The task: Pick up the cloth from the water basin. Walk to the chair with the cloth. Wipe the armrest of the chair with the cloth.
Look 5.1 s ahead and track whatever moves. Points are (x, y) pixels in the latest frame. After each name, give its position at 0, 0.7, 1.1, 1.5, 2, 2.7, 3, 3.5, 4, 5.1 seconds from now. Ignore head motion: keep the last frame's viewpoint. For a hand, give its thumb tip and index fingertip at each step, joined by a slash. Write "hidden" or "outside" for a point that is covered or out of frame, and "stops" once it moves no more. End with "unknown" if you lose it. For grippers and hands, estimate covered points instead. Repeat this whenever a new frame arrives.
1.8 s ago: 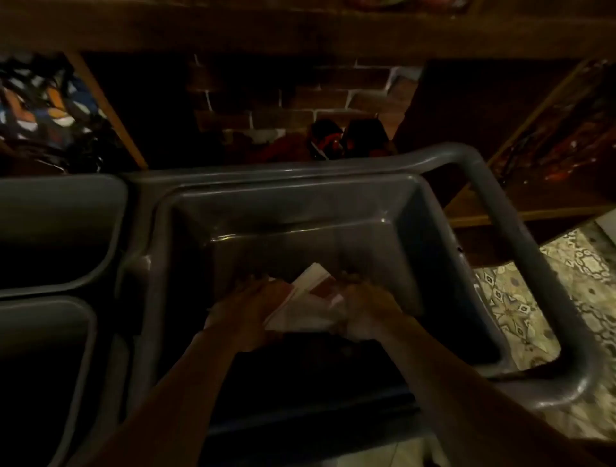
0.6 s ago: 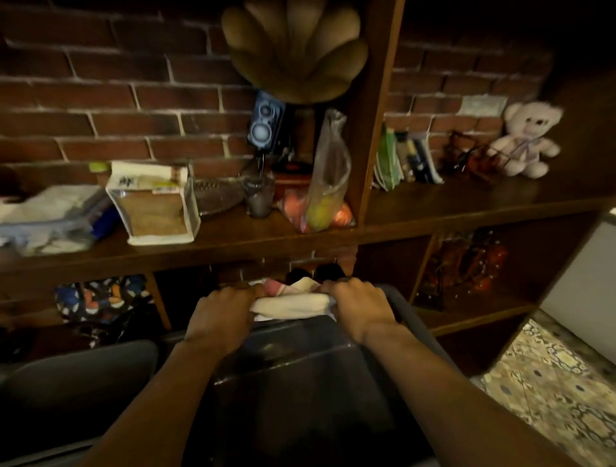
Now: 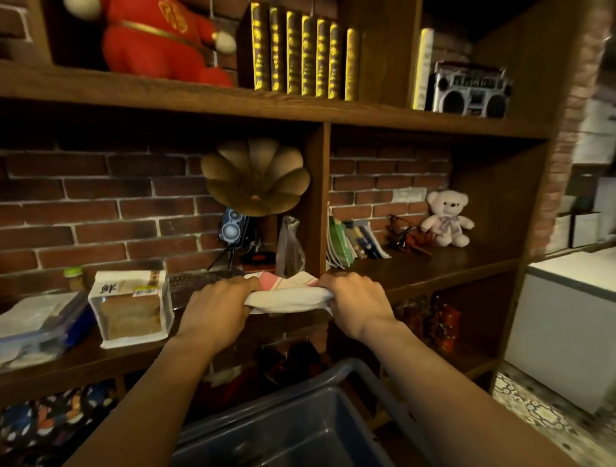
white cloth with pink stripes: (289, 295) (504, 288) outside outside outside outside outside outside outside outside
left hand: (250, 307)/(266, 288) (454, 285)/(480, 269) outside outside outside outside outside outside outside outside
right hand: (331, 299)/(315, 281) (564, 307)/(545, 281) outside outside outside outside outside outside outside outside

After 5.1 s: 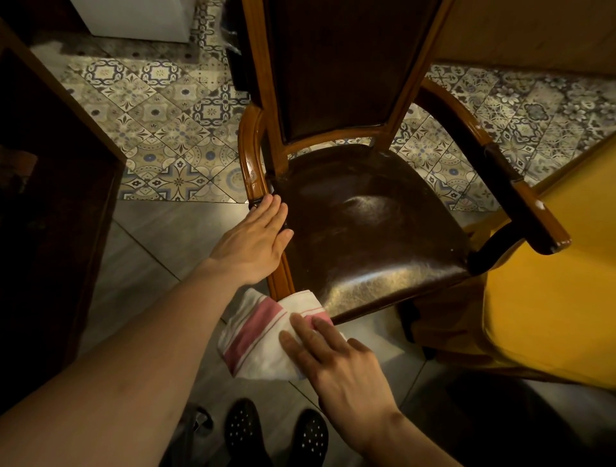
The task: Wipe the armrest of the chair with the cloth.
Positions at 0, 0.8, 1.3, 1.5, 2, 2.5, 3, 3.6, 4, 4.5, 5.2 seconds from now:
white cloth with pink stripes: (272, 335) (266, 292) (265, 282) (277, 266) (314, 145) (242, 180) (231, 137) (238, 155) (243, 175) (262, 189) (386, 105)
left hand: (287, 226)/(283, 199) (284, 223)/(284, 200) (284, 221)/(285, 198) (282, 211)/(284, 188) (291, 225)/(284, 195) (294, 231)/(279, 202) (294, 232)/(278, 197) (295, 234)/(278, 198) (297, 231)/(276, 198) (271, 220)/(245, 165) (349, 126)/(403, 76)
right hand: (308, 370)/(282, 326) (289, 320)/(266, 272) (292, 305)/(264, 260) (310, 285)/(284, 247) (361, 164)/(348, 121) (277, 199)/(236, 181) (280, 149)/(229, 127) (271, 177)/(230, 157) (276, 196)/(238, 179) (281, 211)/(247, 184) (413, 145)/(406, 89)

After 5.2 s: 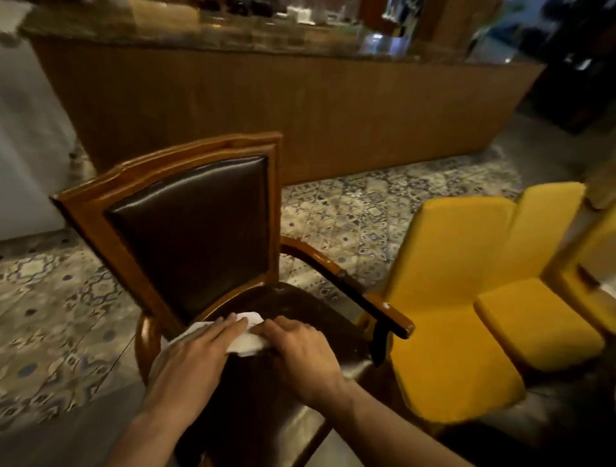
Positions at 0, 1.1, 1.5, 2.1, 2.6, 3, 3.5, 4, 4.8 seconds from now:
white cloth with pink stripes: (243, 335) (391, 282) (381, 294) (390, 306) (398, 319) (396, 320) (393, 305) (384, 299) (347, 260)
left hand: (223, 356)/(248, 313) (372, 299)/(396, 277) (380, 280)/(377, 261) (373, 288)/(368, 270) (372, 287)/(367, 269) (371, 287)/(366, 270) (371, 283)/(366, 269) (383, 312)/(385, 277) (332, 253)/(351, 247)
right hand: (270, 354)/(251, 324) (396, 303)/(396, 284) (387, 319)/(391, 294) (384, 320)/(379, 292) (399, 350)/(401, 315) (400, 349)/(401, 315) (386, 309)/(378, 288) (382, 308)/(381, 293) (366, 296)/(388, 279)

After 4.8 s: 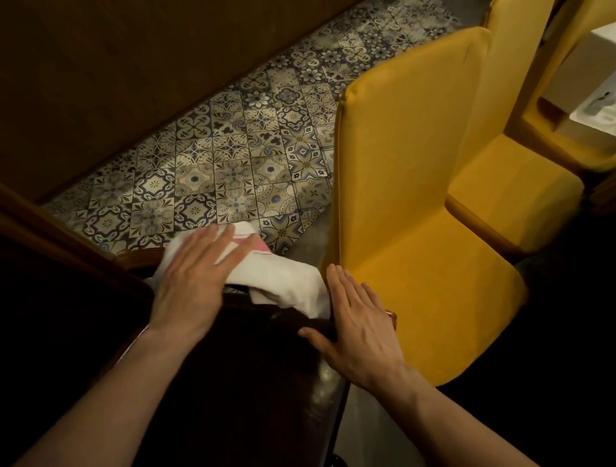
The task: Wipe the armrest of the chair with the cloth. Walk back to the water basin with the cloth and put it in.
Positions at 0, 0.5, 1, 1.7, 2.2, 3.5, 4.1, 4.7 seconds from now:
white cloth with pink stripes: (245, 267) (243, 279) (266, 288) (200, 270) (196, 263) (323, 301) hidden hidden
left hand: (210, 271)/(245, 236) (234, 315)/(242, 258) (255, 323)/(269, 267) (190, 295)/(202, 245) (192, 276)/(190, 240) (329, 343)/(320, 267) unknown
right hand: (300, 324)/(329, 265) (298, 338)/(334, 273) (294, 337)/(327, 276) (292, 340)/(335, 272) (292, 338)/(334, 272) (328, 353)/(333, 274) unknown

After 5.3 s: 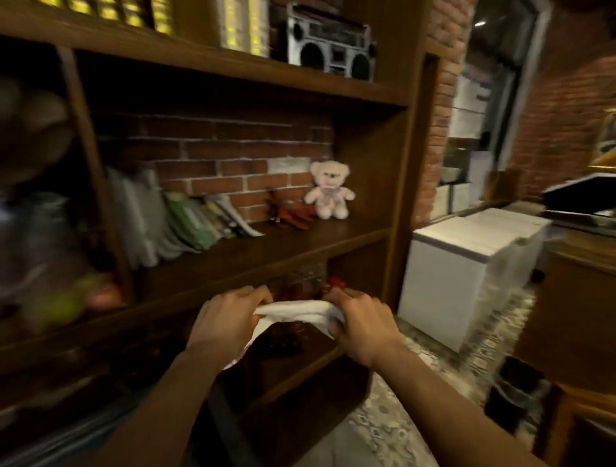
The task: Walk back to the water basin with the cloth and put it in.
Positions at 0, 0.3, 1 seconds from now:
white cloth with pink stripes: (294, 314) (172, 345) outside
left hand: (259, 315)/(270, 306) (131, 366)/(139, 343) outside
right hand: (325, 320)/(323, 301) (214, 339)/(207, 324) (70, 444)/(52, 429)

